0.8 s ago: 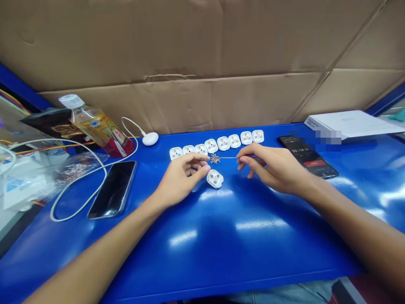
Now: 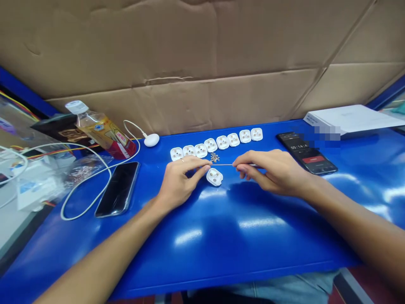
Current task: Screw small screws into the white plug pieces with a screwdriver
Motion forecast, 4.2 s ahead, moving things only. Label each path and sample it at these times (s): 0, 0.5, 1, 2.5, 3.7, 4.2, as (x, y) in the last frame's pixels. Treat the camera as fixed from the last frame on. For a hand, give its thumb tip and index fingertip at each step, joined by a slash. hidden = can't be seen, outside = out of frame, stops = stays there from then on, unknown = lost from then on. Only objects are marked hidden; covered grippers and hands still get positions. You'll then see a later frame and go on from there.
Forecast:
screwdriver with red and purple handle: (237, 165) (241, 168) (243, 172) stops
left hand: (210, 167)/(213, 165) (214, 172)/(217, 167) (219, 186)/(218, 171) stops
right hand: (241, 167)/(234, 170) (243, 173)/(238, 170) (247, 176)/(243, 174) (248, 180)/(243, 180) (247, 179)/(242, 178) (245, 176)/(238, 168)

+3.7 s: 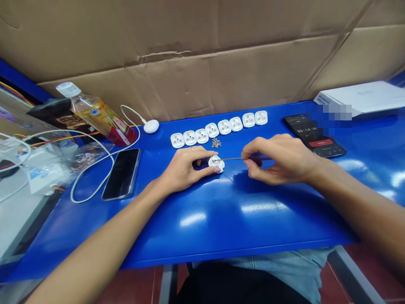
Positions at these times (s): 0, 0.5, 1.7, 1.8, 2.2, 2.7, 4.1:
right hand: (249, 162)/(244, 161) (247, 159)/(240, 150) (244, 151)/(243, 148) (243, 147)/(244, 145) (242, 151)/(243, 144) (240, 151)/(242, 147) (241, 148)/(244, 141)

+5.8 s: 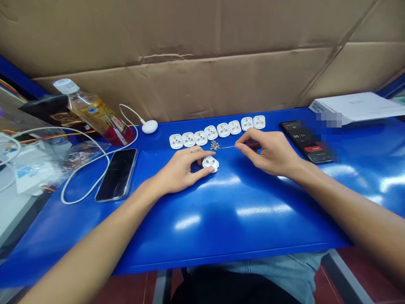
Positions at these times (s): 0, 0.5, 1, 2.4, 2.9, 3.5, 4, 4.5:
screwdriver with red and purple handle: (239, 146) (238, 147) (235, 151) (238, 157) (241, 158) (240, 157) (240, 157) (241, 153)
left hand: (214, 169)/(217, 154) (215, 168)/(218, 155) (213, 156)/(210, 152) (217, 172)/(213, 150) stops
right hand: (238, 147)/(240, 148) (235, 150)/(236, 150) (234, 155)/(234, 157) (239, 161)/(236, 164) (242, 160)/(241, 162) (239, 159)/(241, 158) (241, 160)/(234, 150) (239, 155)/(237, 146)

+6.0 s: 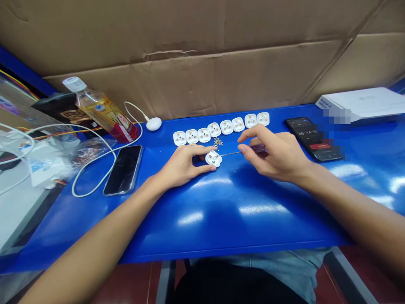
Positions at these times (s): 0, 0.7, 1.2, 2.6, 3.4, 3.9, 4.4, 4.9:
screwdriver with red and purple handle: (244, 150) (243, 149) (242, 150) (241, 153) (243, 148) (241, 150) (239, 153) (238, 157)
white plug piece: (214, 160) (214, 160) (213, 159) (213, 160) (188, 158) (180, 156) (159, 143) (164, 141)
left hand: (219, 168)/(219, 149) (218, 168)/(219, 148) (218, 168)/(219, 149) (219, 169)/(221, 153) (188, 161)/(199, 150) (189, 157)/(186, 153) (165, 143)/(164, 138) (166, 142)/(170, 132)
right hand: (242, 148)/(240, 141) (244, 152)/(240, 143) (240, 151)/(239, 140) (241, 154)/(240, 149) (239, 147)/(243, 149) (237, 151)/(241, 154) (236, 155)/(239, 157) (234, 159)/(238, 160)

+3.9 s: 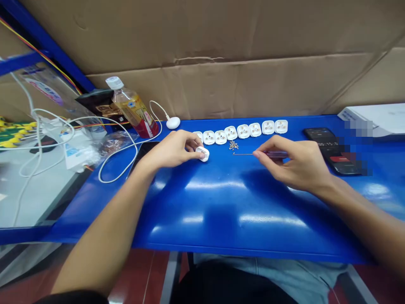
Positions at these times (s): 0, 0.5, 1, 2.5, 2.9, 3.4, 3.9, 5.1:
white plug piece: (202, 154) (181, 140) (185, 139) stops
white plug piece: (198, 136) (198, 136) (198, 136) (225, 158) stops
left hand: (208, 156)/(204, 152) (185, 141)/(184, 136) (185, 140)/(190, 131) (231, 169)/(231, 147) (231, 157)/(233, 152) (232, 154)/(230, 153) (230, 156)/(228, 156) (228, 166)/(233, 151)
right hand: (257, 154)/(260, 158) (256, 158)/(257, 161) (253, 162)/(256, 164) (260, 152)/(262, 151) (261, 155)/(262, 155) (260, 157)/(263, 157) (263, 161)/(262, 159) (258, 163)/(255, 158)

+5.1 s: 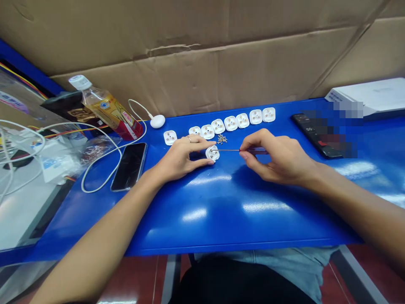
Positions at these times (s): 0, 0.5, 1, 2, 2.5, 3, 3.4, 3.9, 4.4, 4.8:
left hand: (215, 162)/(220, 145) (218, 165)/(220, 148) (219, 164)/(221, 151) (218, 165)/(221, 147) (216, 150)/(216, 148) (213, 152)/(214, 152) (216, 160)/(218, 140) (218, 167)/(221, 149) (218, 165)/(222, 147) (217, 164)/(222, 146)

